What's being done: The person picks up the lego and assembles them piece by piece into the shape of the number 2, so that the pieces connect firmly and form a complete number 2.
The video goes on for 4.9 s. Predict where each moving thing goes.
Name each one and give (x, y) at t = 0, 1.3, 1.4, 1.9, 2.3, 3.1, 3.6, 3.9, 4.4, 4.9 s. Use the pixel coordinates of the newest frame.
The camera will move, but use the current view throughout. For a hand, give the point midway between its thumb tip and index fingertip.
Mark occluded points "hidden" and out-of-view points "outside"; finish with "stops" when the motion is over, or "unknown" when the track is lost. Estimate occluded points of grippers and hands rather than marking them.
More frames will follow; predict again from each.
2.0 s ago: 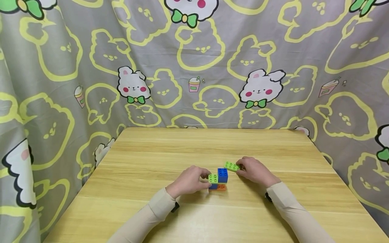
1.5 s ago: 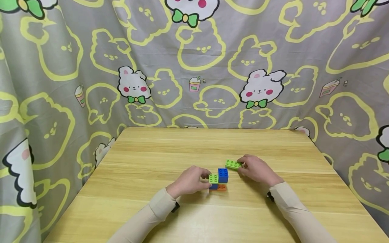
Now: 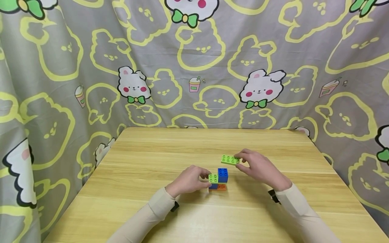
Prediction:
flat lime green lego plate: (230, 159) (226, 162) (226, 163) (223, 165) (221, 168) stops
left hand: (212, 182) (212, 175) (211, 170) (215, 165) (214, 170) stops
right hand: (235, 163) (232, 165) (231, 165) (229, 168) (226, 171) (225, 174) stops

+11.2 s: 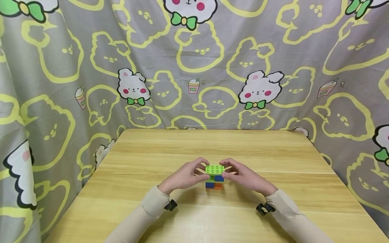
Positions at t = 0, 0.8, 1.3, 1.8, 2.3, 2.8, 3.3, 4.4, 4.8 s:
flat lime green lego plate: (215, 169) (214, 170) (215, 168) (215, 165) (215, 163) (215, 162) (214, 162) (213, 164) (213, 164)
left hand: (211, 173) (208, 172) (209, 170) (209, 167) (208, 165) (208, 168) stops

